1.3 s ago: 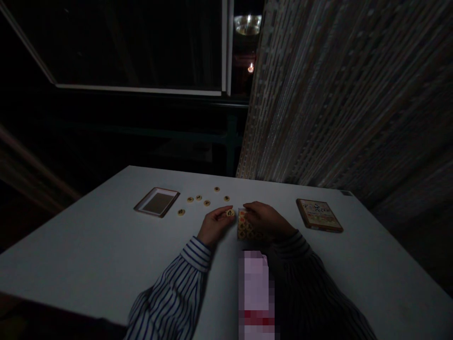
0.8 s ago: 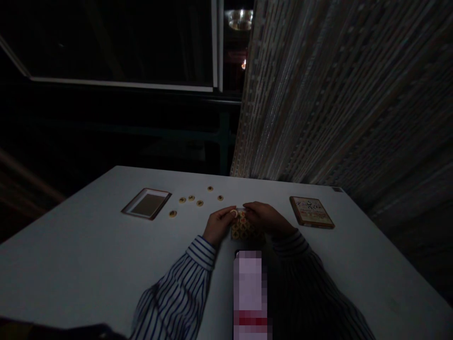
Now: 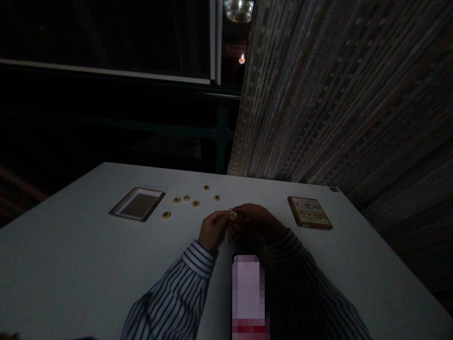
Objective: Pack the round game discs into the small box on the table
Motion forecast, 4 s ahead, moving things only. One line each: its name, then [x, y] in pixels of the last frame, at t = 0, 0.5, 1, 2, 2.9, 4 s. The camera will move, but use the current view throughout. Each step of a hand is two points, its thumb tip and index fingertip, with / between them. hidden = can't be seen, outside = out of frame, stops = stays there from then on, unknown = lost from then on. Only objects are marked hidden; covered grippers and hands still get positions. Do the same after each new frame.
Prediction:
round wooden game disc: [233, 215] [237, 215] [242, 213] [251, 209] [249, 206] [247, 207]
left hand: [231, 215]/[231, 214] [229, 214]/[230, 214] [223, 213]/[222, 212] [224, 213]/[224, 211] [248, 207]/[249, 206] [247, 210]/[246, 206]
right hand: [236, 220]/[232, 215] [242, 217]/[238, 214] [255, 216]/[251, 212] [251, 213]/[249, 206] [248, 213]/[246, 205] [252, 211]/[246, 205]

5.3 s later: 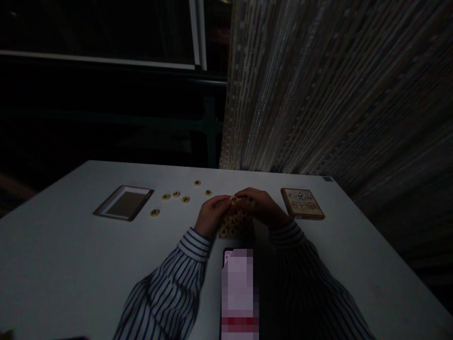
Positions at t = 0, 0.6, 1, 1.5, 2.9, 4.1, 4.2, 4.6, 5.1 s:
left hand: [233, 201]/[232, 198] [221, 200]/[219, 198] [215, 205]/[216, 204] [216, 207]/[217, 206] [216, 208]/[217, 207] [183, 200]/[180, 195] [186, 201]/[183, 194] [187, 201]/[186, 195] [192, 200]/[189, 193]
right hand: [237, 204]/[234, 198] [240, 207]/[236, 197] [246, 214]/[240, 206] [243, 216]/[241, 213] [244, 215]/[241, 211] [247, 200]/[244, 201] [244, 201]/[241, 202] [236, 205]/[233, 203] [237, 207]/[234, 206]

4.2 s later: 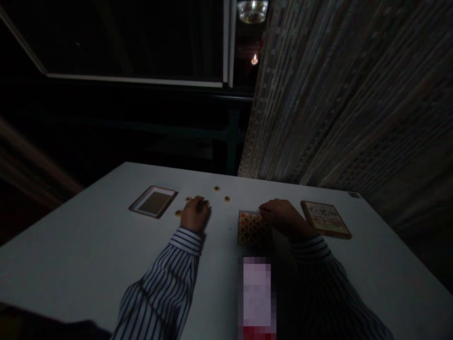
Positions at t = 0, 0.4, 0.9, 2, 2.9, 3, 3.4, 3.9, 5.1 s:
round wooden game disc: [206, 203] [208, 203] [211, 203] [245, 213] stops
left hand: [207, 205]/[204, 198] [207, 205]/[206, 199] [212, 205]/[210, 198] [246, 217]/[245, 207] [243, 218]/[243, 214] [243, 218]/[242, 215] [239, 214]/[237, 210] [241, 215]/[240, 211] [242, 217]/[241, 212]
right hand: [264, 210]/[260, 211] [255, 213]/[252, 211] [256, 216]/[253, 215] [259, 208]/[255, 208] [250, 215]/[245, 214] [249, 215]/[244, 214] [249, 213]/[244, 211] stops

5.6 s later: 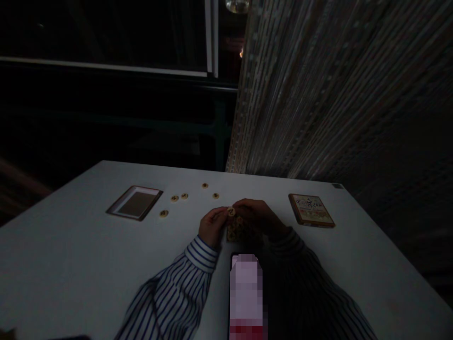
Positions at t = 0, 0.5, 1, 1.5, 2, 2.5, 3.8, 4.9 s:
right hand: [235, 211]/[232, 209] [232, 215]/[228, 208] [230, 218]/[227, 208] [243, 216]/[238, 207] [243, 220]/[239, 213] [243, 219]/[242, 217] [244, 220]/[244, 219] [253, 204]/[249, 199]

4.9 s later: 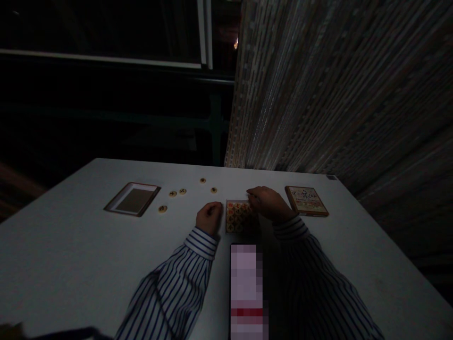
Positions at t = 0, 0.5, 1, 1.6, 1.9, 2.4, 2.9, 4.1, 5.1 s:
round wooden game disc: [214, 190] [214, 190] [214, 190] [214, 190] [214, 190] [214, 190] [214, 190] [215, 190] [223, 185]
left hand: [221, 205]/[221, 205] [227, 211]/[226, 207] [227, 213]/[228, 208] [226, 213]/[226, 208] [225, 213]/[225, 209] [221, 212]/[224, 209] [215, 197]/[215, 191] [217, 191]/[217, 186] [226, 188]/[225, 178]
right hand: [250, 197]/[247, 192] [258, 212]/[251, 207] [256, 214]/[248, 207] [256, 215]/[251, 207] [257, 215]/[255, 208] [257, 216]/[255, 208] [263, 204]/[261, 195] [244, 174]/[242, 164] [237, 185]/[231, 183]

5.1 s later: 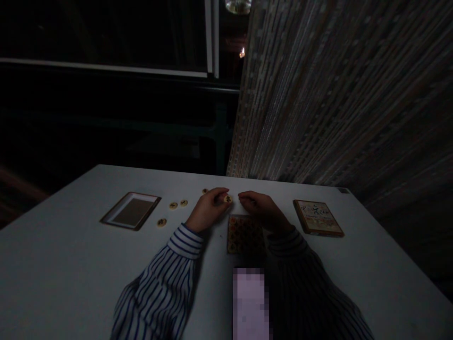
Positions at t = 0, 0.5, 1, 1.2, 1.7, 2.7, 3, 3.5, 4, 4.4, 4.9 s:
round wooden game disc: [227, 199] [234, 202] [235, 204] [236, 202] [235, 203] [232, 206] [232, 210] hidden hidden hidden hidden
left hand: [230, 203]/[229, 191] [236, 207]/[238, 195] [236, 206]/[238, 195] [236, 207]/[239, 196] [237, 207]/[236, 200] [233, 203]/[234, 204] [231, 206]/[232, 207] [225, 207]/[228, 206] [223, 212]/[227, 209] stops
right hand: [243, 200]/[236, 197] [238, 201]/[236, 204] [239, 201]/[236, 204] [239, 201]/[237, 204] [240, 202]/[237, 202] [233, 210]/[231, 204] [232, 214]/[232, 207] [237, 222]/[236, 216] [235, 225]/[237, 223] [235, 227]/[237, 224] [237, 223]/[239, 224]

